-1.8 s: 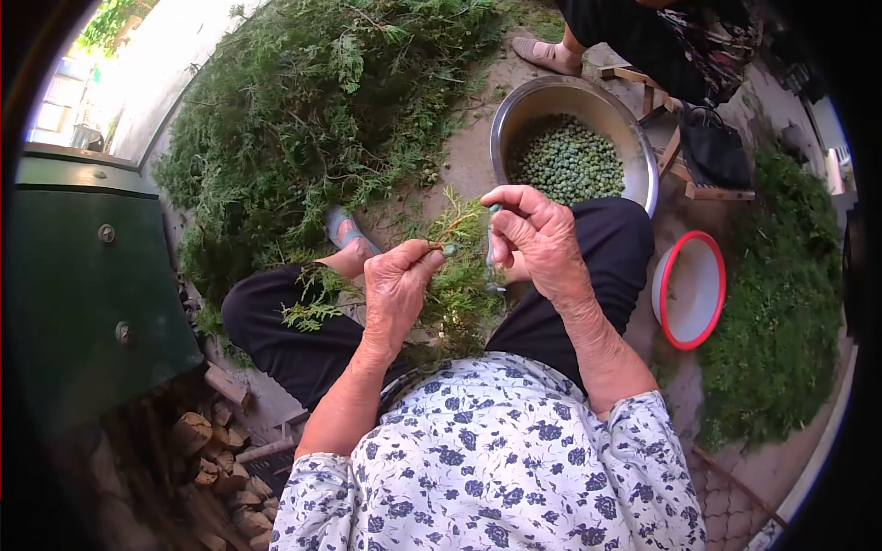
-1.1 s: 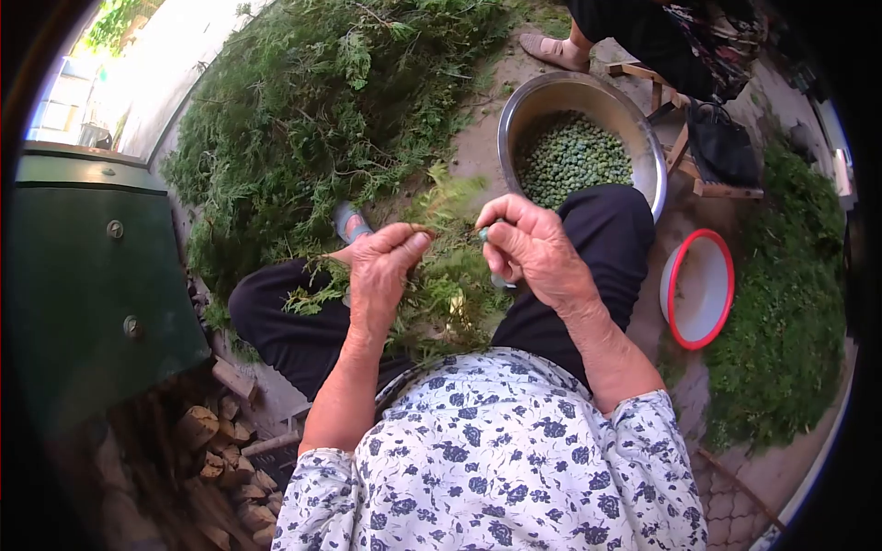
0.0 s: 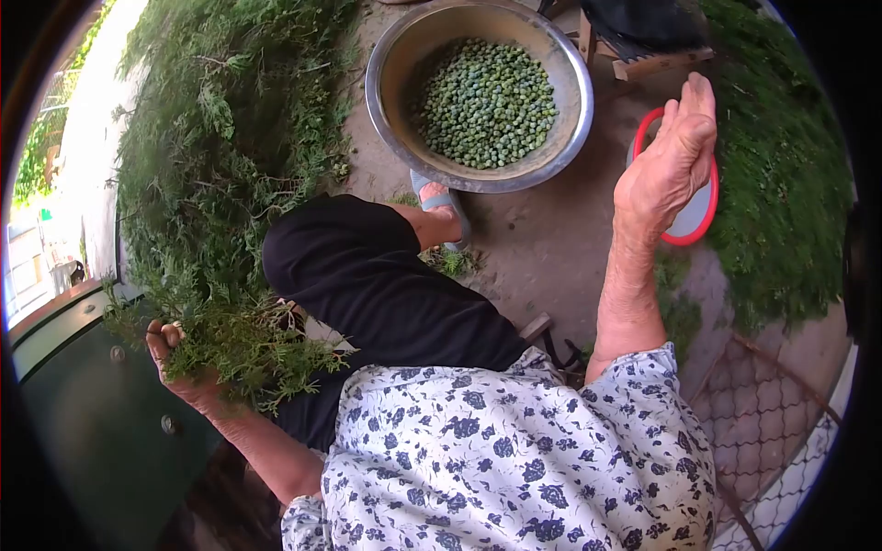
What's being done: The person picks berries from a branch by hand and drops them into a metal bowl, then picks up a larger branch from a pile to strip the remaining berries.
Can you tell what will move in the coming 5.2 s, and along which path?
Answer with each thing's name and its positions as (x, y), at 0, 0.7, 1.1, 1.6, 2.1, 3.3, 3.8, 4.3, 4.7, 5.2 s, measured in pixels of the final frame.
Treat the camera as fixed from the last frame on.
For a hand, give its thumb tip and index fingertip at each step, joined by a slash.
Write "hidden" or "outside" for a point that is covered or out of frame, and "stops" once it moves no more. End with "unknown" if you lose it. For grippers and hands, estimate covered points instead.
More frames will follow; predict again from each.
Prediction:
large forked cypress branch: (245, 347) (240, 367) (241, 370) (240, 374) (228, 377) (173, 370) (154, 242) (147, 281) (183, 251) (244, 289)
left hand: (151, 337)/(156, 324) (161, 365)/(164, 349) (166, 367)/(169, 353) (170, 373)/(173, 358) (159, 387)/(160, 373) (143, 406)/(133, 384) (139, 408)/(139, 384) (152, 362)/(157, 335) (155, 337)/(158, 326) (139, 316)/(139, 305)
right hand: (714, 126)/(697, 82) (380, 181)/(368, 196) (402, 189)/(397, 191) (399, 239)/(396, 228) (441, 251)/(441, 245) (219, 282)/(189, 258) (232, 236)/(243, 236) (255, 261)/(263, 273) (266, 261)/(269, 264) (279, 236)/(278, 232)

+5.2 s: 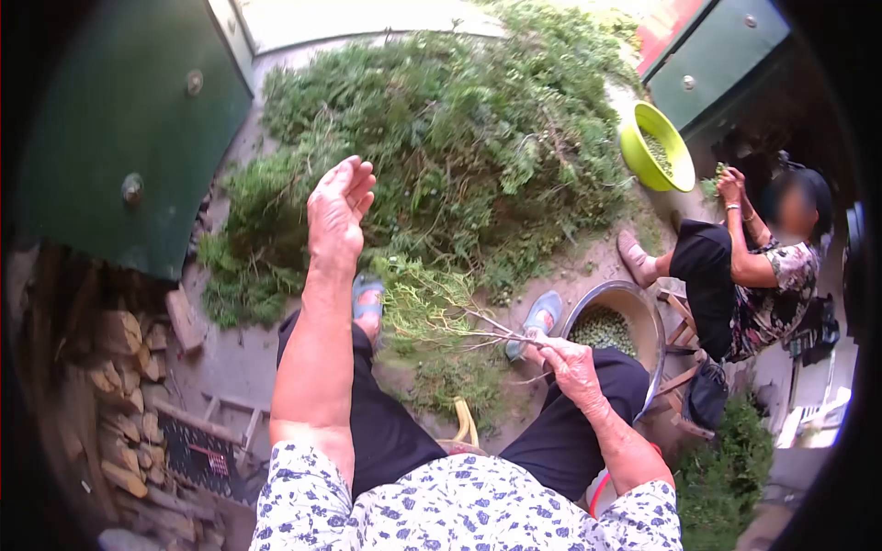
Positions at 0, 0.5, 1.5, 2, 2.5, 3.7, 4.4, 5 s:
large forked cypress branch: (438, 314) (441, 244) (469, 223) (469, 216) (479, 221) (483, 205) (525, 205) (502, 207)
left hand: (345, 166)/(353, 160) (405, 204)/(405, 181) (478, 202)/(472, 199) (496, 208)/(488, 206) (499, 216)/(492, 210) (472, 186)/(475, 200) (518, 218)/(506, 225) (489, 193)/(484, 196)
right hand: (544, 353)/(542, 347) (535, 354)/(536, 341) (475, 200)/(490, 184) (527, 192)/(519, 182) (512, 199)/(508, 208) (493, 227)/(483, 208) (518, 208)/(525, 203) (615, 219)/(606, 209)

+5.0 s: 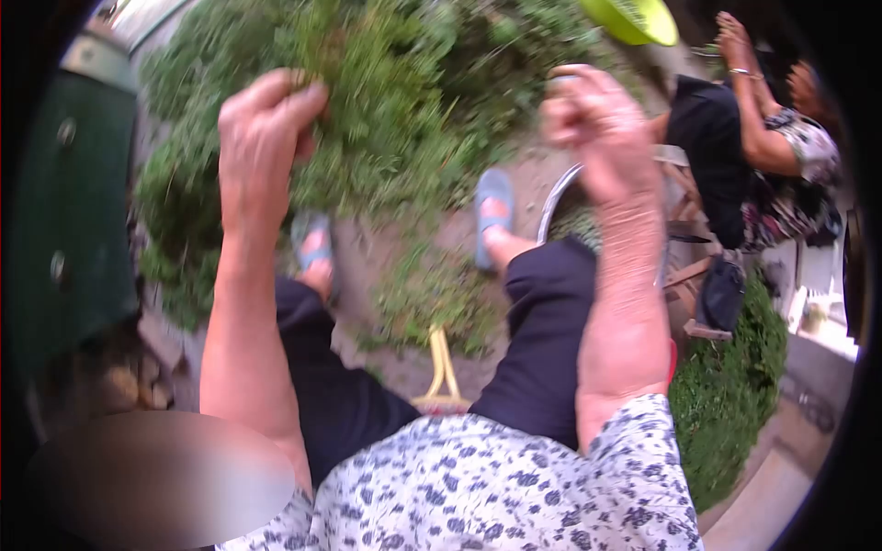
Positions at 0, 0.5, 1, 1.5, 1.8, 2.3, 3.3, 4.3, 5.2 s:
large forked cypress branch: (351, 117) (254, 182) (236, 184) (262, 180) (229, 139) (255, 102) outside (298, 342) (797, 279)
left hand: (317, 107)/(317, 113) (176, 129)/(176, 121) (128, 156)/(132, 157) (150, 123)/(156, 132) (136, 120)/(145, 116) (144, 124)/(152, 122) (111, 311)/(120, 274) (222, 416)/(223, 407) (290, 277)/(296, 248)
right hand: (577, 86)/(558, 70) (670, 199)/(668, 199) (592, 124)/(587, 115) (354, 266)/(352, 237) (358, 240)/(370, 187) (321, 253)/(313, 240) outside (322, 305)/(328, 304) (747, 359)/(741, 364)

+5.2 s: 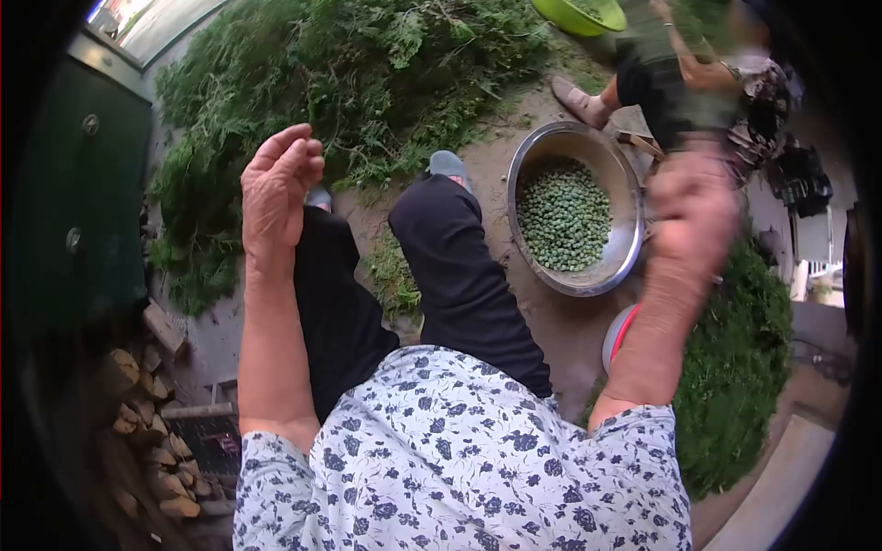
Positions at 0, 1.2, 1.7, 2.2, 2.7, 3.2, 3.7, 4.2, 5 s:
large forked cypress branch: (682, 83) outside (197, 11) hidden (369, 248) hidden hidden hidden hidden
left hand: (300, 140)/(306, 128) (366, 162)/(369, 154) (380, 210)/(380, 189) (374, 217)/(370, 198) (272, 117)/(279, 110) (268, 90)/(275, 87) (234, 76)/(240, 74) (233, 69)/(242, 66) (341, 52)/(346, 54)
right hand: (685, 174)/(679, 176) (291, 146)/(300, 167) unknown

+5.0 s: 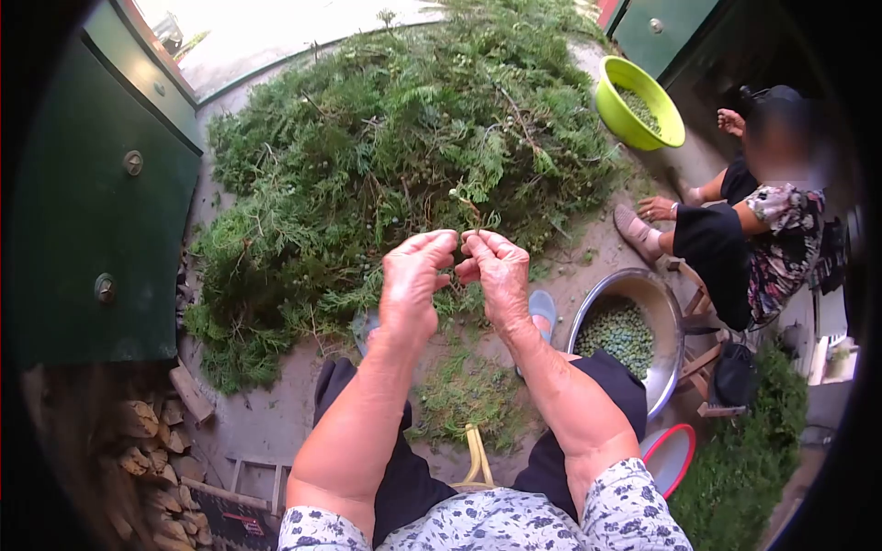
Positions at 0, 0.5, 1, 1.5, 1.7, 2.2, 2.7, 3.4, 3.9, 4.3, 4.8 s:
small cypress sprig: (464, 227) (475, 217) (526, 248) (518, 249) (513, 242) (527, 267) hidden hidden hidden hidden hidden
cypress branch with long bare stem: hidden hidden hidden hidden hidden hidden hidden hidden (431, 245) (466, 234) (468, 273)
left hand: (445, 232)/(448, 231) (478, 226)/(474, 221) (526, 261)/(523, 265) (526, 258)/(527, 248) (521, 246)/(526, 246) (516, 285)/(509, 263) (400, 201)/(400, 196) (349, 196)/(357, 190) (372, 205)/(378, 203) (489, 253)/(487, 216) (492, 245)/(495, 229)
right hand: (471, 239)/(464, 238) (527, 237)/(517, 227) (531, 255)/(526, 244) (674, 259)/(674, 243) (623, 236)/(616, 225) (535, 275)/(535, 265) (520, 193)/(513, 180) (422, 298)/(427, 288) (472, 250)/(462, 257) (507, 231)/(495, 239) (540, 227)/(526, 227)

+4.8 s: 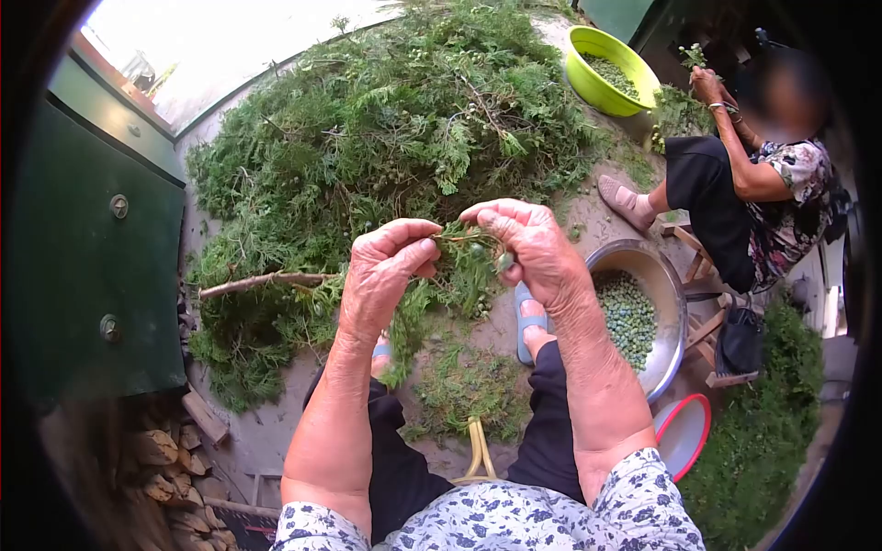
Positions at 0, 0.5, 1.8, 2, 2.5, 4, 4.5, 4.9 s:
cypress branch with long bare stem: (413, 275) (454, 274) (445, 267) (453, 267) (451, 266) (416, 256) (444, 235) (512, 247)
left hand: (434, 243)/(438, 226) (469, 252)/(469, 242) (440, 226)/(444, 237) (452, 254)/(453, 249) (439, 232)/(437, 233) (353, 222)/(372, 225) (328, 228)/(386, 201) (363, 226)/(366, 221)
right hand: (482, 218)/(469, 219) (507, 195)/(489, 200) (454, 259)/(457, 250) (461, 252)/(466, 243) (520, 207)/(518, 199) (565, 269)/(553, 264) (470, 222)/(469, 216) (517, 201)/(510, 193)

